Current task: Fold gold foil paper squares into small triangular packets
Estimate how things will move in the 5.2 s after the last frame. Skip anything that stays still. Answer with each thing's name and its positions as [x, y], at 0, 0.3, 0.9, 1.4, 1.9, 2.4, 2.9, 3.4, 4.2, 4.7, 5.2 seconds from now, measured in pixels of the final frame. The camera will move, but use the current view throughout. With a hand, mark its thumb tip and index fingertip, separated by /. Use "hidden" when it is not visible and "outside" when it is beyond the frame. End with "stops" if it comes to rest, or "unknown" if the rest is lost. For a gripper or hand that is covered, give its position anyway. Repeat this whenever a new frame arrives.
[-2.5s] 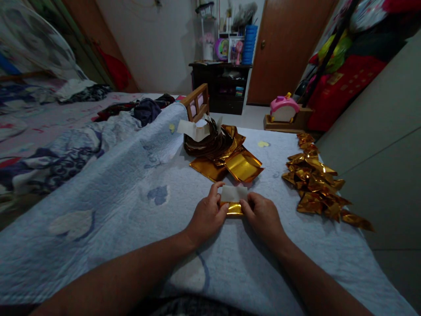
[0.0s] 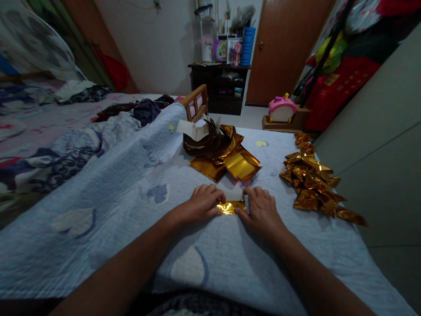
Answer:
gold foil paper square: [231, 204] [231, 203] [229, 203] [233, 202] [233, 211] [233, 217] [230, 208] [235, 203] [231, 195] [229, 199] [234, 209]
left hand: [219, 210]/[223, 205] [219, 210]/[224, 205] [227, 221]/[224, 206] [229, 202]/[228, 203] [231, 203]/[229, 207] [234, 202]/[234, 209] [231, 194]/[228, 202] [232, 200]/[235, 199] [222, 193]/[230, 185] [226, 193]/[226, 184] [231, 202]/[236, 191]
right hand: [238, 206]/[242, 196] [247, 207]/[248, 192] [240, 210]/[233, 211] [235, 205]/[232, 205] [236, 204]/[235, 206] [232, 206]/[234, 211] [240, 197]/[245, 210] [241, 198]/[244, 199] [244, 202]/[236, 202] [231, 220]/[227, 213] [241, 198]/[239, 197]

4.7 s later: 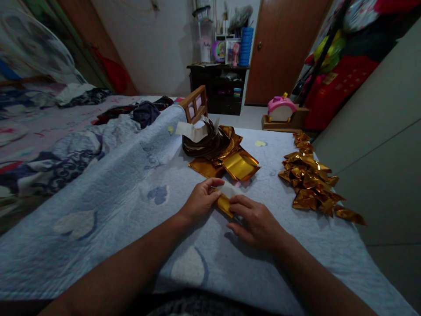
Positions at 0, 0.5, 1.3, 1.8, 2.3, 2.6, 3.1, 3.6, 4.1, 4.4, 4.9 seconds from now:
gold foil paper square: [228, 199] [233, 209] [232, 206] [231, 206] [233, 201] stops
left hand: [225, 194]/[225, 184] [230, 203]/[235, 191] [225, 197]/[235, 190] [223, 205]/[230, 207] [231, 214]/[232, 212] [231, 213]/[232, 214] [231, 211]/[230, 212] [230, 212]/[229, 213] [232, 208]/[230, 211] [230, 207]/[226, 211] [230, 206]/[226, 210]
right hand: [230, 221]/[226, 214] [240, 198]/[238, 198] [240, 207]/[231, 205] [237, 219]/[232, 216] [237, 216]/[234, 215] [236, 216]/[235, 215] [237, 207]/[236, 213] [238, 208]/[239, 213] stops

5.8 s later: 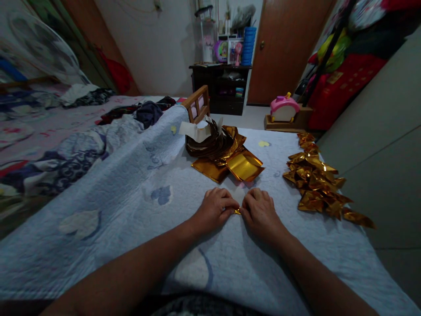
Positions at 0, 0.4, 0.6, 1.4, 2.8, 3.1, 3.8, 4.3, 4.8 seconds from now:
gold foil paper square: [237, 204] [237, 202] [237, 203] [241, 202] [241, 196] [241, 208] [238, 215] stops
left hand: [235, 211]/[239, 210] [236, 210]/[239, 208] [234, 211]/[238, 208] [233, 211]/[239, 208] [241, 206]/[241, 191] [239, 205]/[241, 191] [236, 207]/[236, 195] [234, 207]/[236, 204] [237, 208]/[237, 208]
right hand: [242, 207]/[243, 208] [237, 207]/[242, 202] [236, 207]/[241, 201] [248, 210]/[243, 187] [236, 210]/[235, 200] [244, 200]/[242, 190] [242, 202]/[243, 203] stops

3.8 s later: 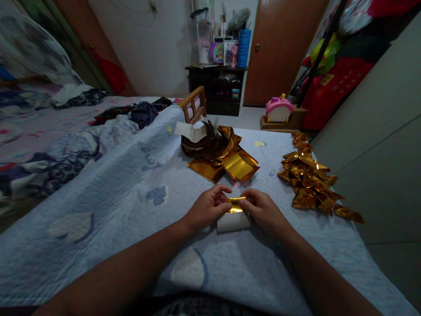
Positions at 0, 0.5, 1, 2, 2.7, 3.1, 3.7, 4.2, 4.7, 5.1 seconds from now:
left hand: [232, 206]/[232, 194] [230, 206]/[232, 203] [233, 207]/[233, 207] [234, 206]/[233, 206] [234, 207]/[234, 205] [234, 207]/[232, 207] [234, 212]/[233, 209] stops
right hand: [238, 201]/[238, 202] [239, 202]/[239, 205] [240, 202]/[238, 205] [239, 209]/[233, 210] [240, 209]/[233, 212] [238, 208]/[233, 213] [247, 207]/[237, 213] [244, 209]/[237, 215] [240, 210]/[239, 217] [241, 211]/[239, 218]

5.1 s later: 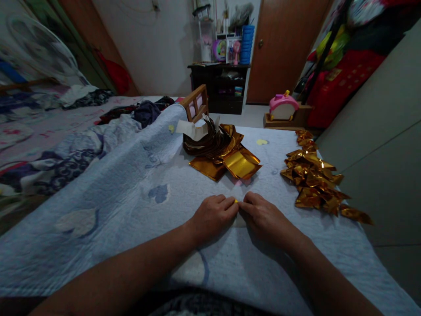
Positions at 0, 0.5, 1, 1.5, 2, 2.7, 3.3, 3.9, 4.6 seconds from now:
left hand: [235, 210]/[235, 209] [235, 210]/[235, 210] [234, 210]/[235, 209] [235, 211]/[234, 210] [235, 207]/[238, 207] [233, 206]/[235, 205] [237, 204]/[234, 208] [230, 195]/[227, 197] [228, 197]/[228, 200]
right hand: [243, 209]/[241, 216] [246, 209]/[239, 214] [250, 210]/[239, 214] [256, 215]/[246, 223] [245, 201]/[245, 205] [242, 208]/[241, 209] [236, 206]/[238, 209] [249, 210]/[239, 203] [238, 216]/[231, 218]

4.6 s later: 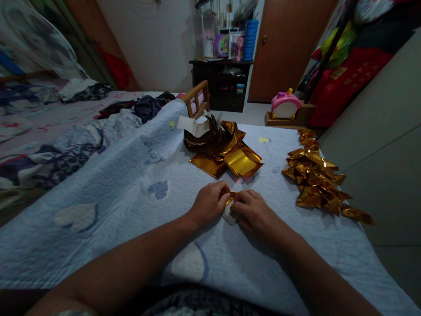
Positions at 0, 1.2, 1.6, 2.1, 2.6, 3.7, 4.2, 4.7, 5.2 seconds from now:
gold foil paper square: [230, 209] [226, 204] stops
left hand: [229, 194]/[229, 197] [224, 206]/[229, 203] [223, 207]/[229, 204] [222, 206]/[229, 204] [224, 208]/[231, 204] [224, 211]/[231, 202] [225, 210]/[231, 201] [223, 206]/[232, 202] [224, 211]/[230, 201]
right hand: [238, 214]/[231, 215] [227, 210]/[226, 214] [229, 207]/[230, 212] [229, 206]/[230, 211] [230, 206]/[230, 210] [230, 205]/[229, 208] [229, 205]/[229, 208] stops

